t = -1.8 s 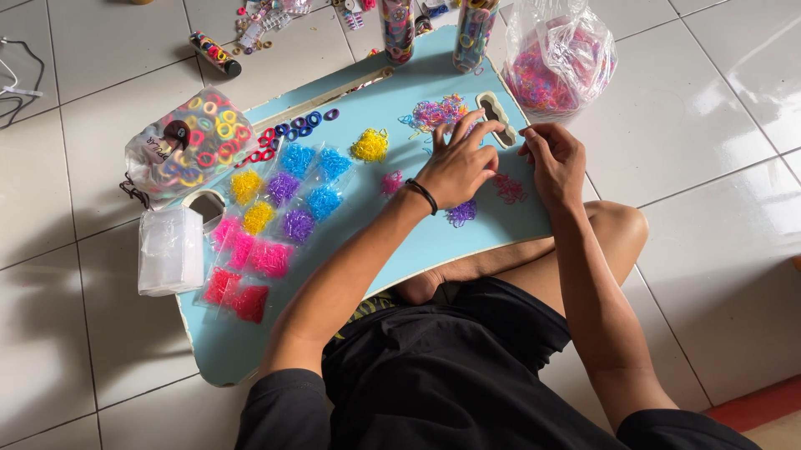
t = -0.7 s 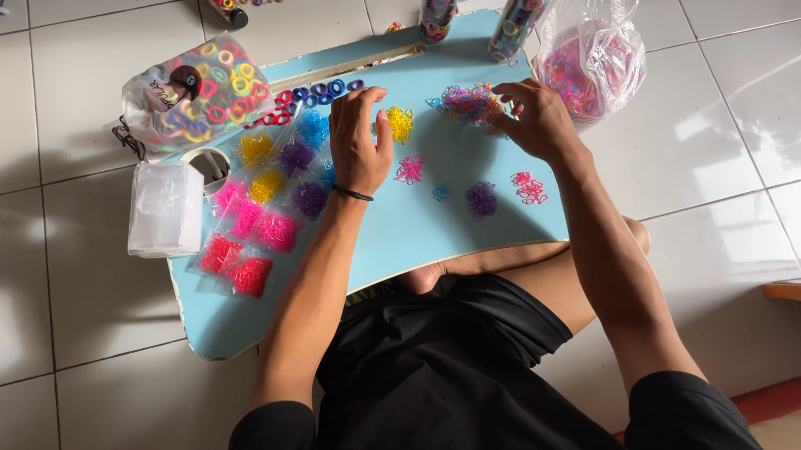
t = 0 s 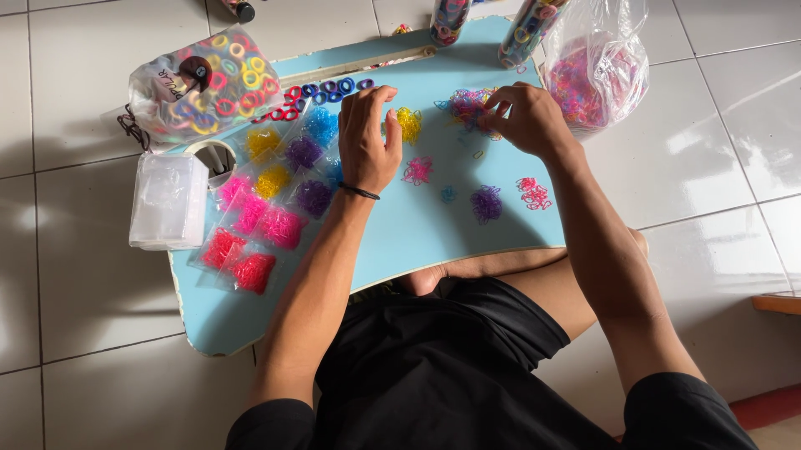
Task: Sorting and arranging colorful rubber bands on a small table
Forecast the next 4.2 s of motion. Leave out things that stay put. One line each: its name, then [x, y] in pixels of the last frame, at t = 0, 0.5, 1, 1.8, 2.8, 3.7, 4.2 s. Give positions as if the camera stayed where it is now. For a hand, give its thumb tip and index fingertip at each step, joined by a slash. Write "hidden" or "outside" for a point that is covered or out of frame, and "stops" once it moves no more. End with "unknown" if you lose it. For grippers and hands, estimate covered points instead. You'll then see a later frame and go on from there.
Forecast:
pink rubber band: hidden hidden [477, 105] [423, 162] hidden hidden hidden
red rubber band: hidden hidden hidden hidden [409, 166] [528, 168] [507, 224]
left hand: [389, 114]/[394, 94] [387, 113]/[393, 94] [387, 113]/[392, 94] [387, 109]/[394, 90] [370, 105]/[375, 86] [376, 107]/[381, 88] [376, 108]/[381, 90]
right hand: [486, 117]/[488, 112] [475, 105]/[469, 100] [477, 104]/[478, 106] [429, 163]/[426, 159] [410, 163]/[413, 172] [531, 170]/[528, 168] [524, 203]/[523, 197]

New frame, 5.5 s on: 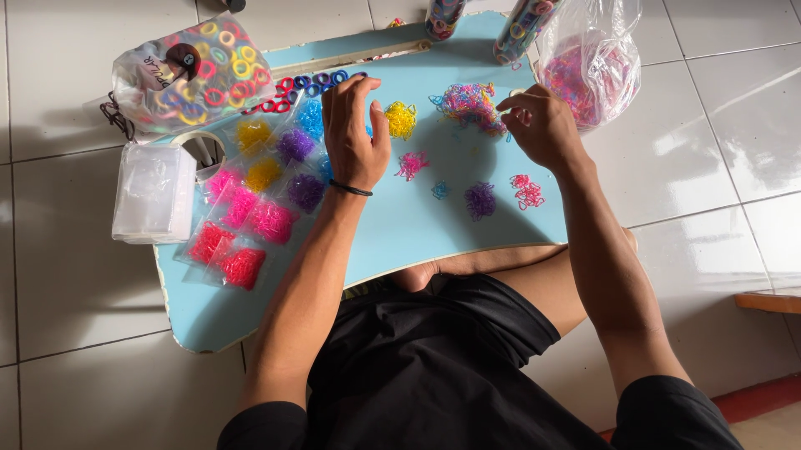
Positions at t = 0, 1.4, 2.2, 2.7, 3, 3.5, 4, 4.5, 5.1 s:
pink rubber band: hidden hidden [490, 95] [426, 141] hidden hidden hidden hidden hidden
pink rubber band: hidden hidden hidden hidden hidden hidden hidden [470, 96] [436, 133]
right hand: [507, 119]/[497, 113] [508, 90]/[508, 96] [495, 91]/[496, 97] [437, 136]/[433, 139] [454, 137]/[453, 133] [491, 96]/[483, 97] [467, 102]/[464, 97] [474, 94]/[472, 95] [440, 126]/[438, 130]

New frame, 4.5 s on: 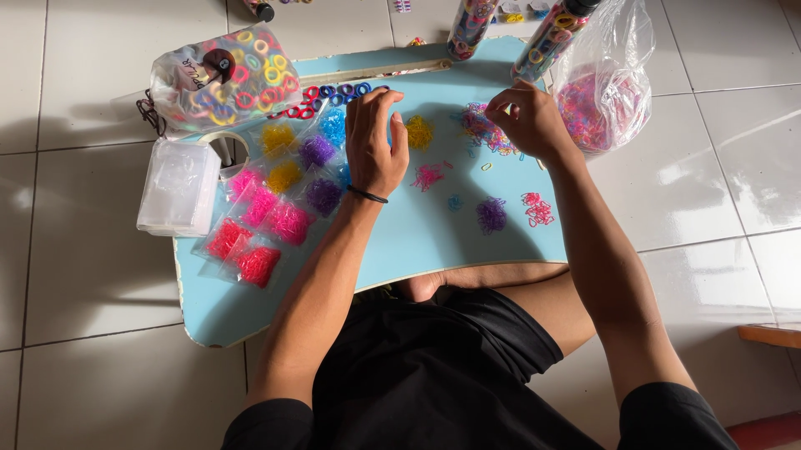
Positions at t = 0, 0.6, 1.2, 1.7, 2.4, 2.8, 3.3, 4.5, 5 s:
pink rubber band: [487, 114] [453, 147] hidden hidden hidden hidden hidden hidden hidden
right hand: [491, 113]/[489, 113] [458, 140]/[455, 144] [449, 159]/[444, 157] [448, 193]/[422, 185] [449, 163]/[455, 162] [474, 161]/[479, 164] [456, 165]/[462, 162] [568, 186]/[555, 184] [551, 201]/[531, 199]

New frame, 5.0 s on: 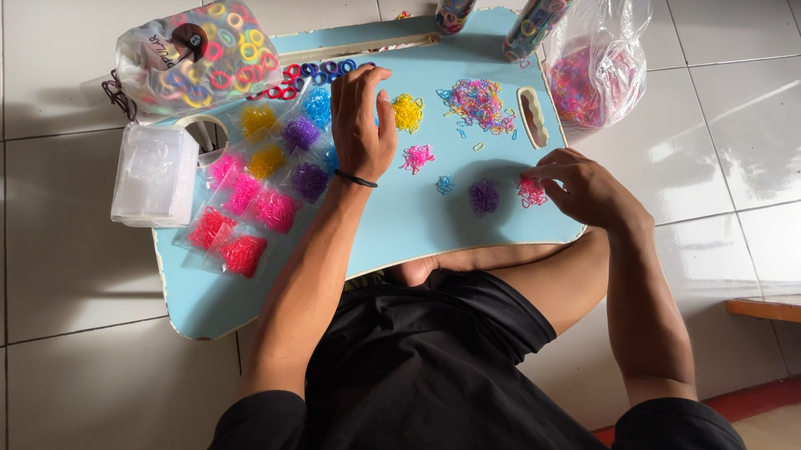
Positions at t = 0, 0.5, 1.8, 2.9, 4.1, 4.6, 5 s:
right hand: [545, 182]/[525, 180] [515, 110]/[513, 106] [448, 133]/[441, 133] [497, 89]/[501, 94] [509, 80]/[498, 82] [478, 82]/[479, 76] [478, 79]/[479, 83]

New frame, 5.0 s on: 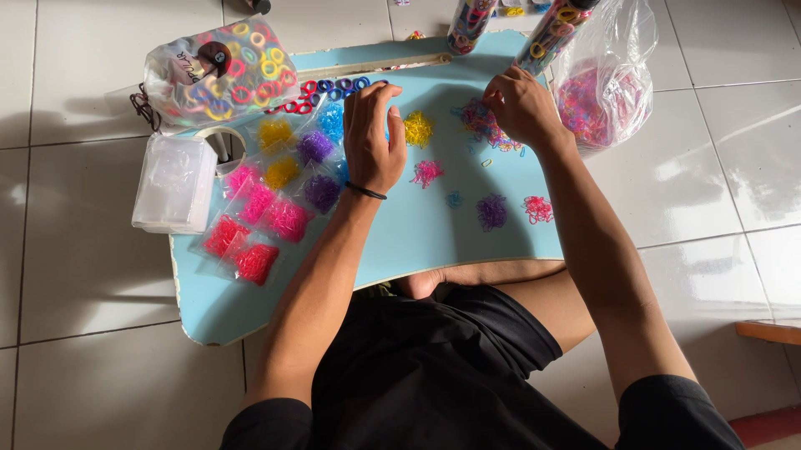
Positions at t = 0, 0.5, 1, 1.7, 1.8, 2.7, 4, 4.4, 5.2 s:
pink rubber band: [486, 104] [492, 104] [452, 125] [441, 131] [439, 134] [466, 127] hidden hidden hidden
left hand: [390, 110]/[398, 92] [394, 110]/[401, 94] [447, 130]/[453, 118] [440, 131]/[435, 135] [439, 131]/[434, 135] [428, 156]/[423, 158] [416, 138]/[428, 132] [416, 137]/[428, 131] [419, 131]/[431, 124]
right hand: [487, 96]/[488, 100] [493, 96]/[492, 103] [456, 134]/[449, 141] [451, 144]/[446, 137] [445, 143]/[443, 137] [473, 130]/[469, 130] [546, 186]/[541, 181] [513, 199]/[509, 193] [483, 221]/[483, 205]

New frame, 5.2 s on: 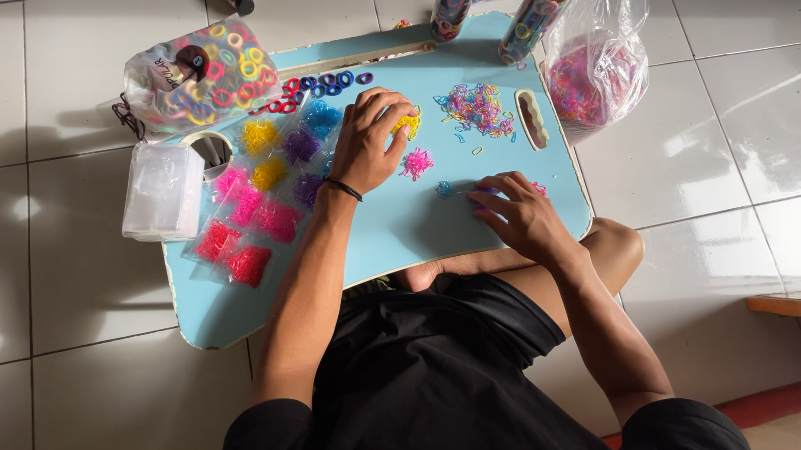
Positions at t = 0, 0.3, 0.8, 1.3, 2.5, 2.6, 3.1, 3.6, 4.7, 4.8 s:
blue rubber band: hidden hidden hidden hidden [438, 90] [436, 92] [460, 150] [425, 211] hidden hidden
left hand: [404, 125]/[415, 117] [404, 124]/[415, 115] [402, 123]/[412, 114] [398, 124]/[409, 113] [394, 117]/[403, 105] [393, 115]/[401, 104] stops
right hand: [474, 212]/[473, 196] [482, 196]/[478, 186] [486, 127]/[466, 85] [471, 92]/[467, 89] [447, 84]/[448, 97] [444, 91]/[441, 97] [464, 151]/[463, 147] [456, 172]/[449, 171] [467, 139]/[464, 126] [466, 136]/[463, 127]

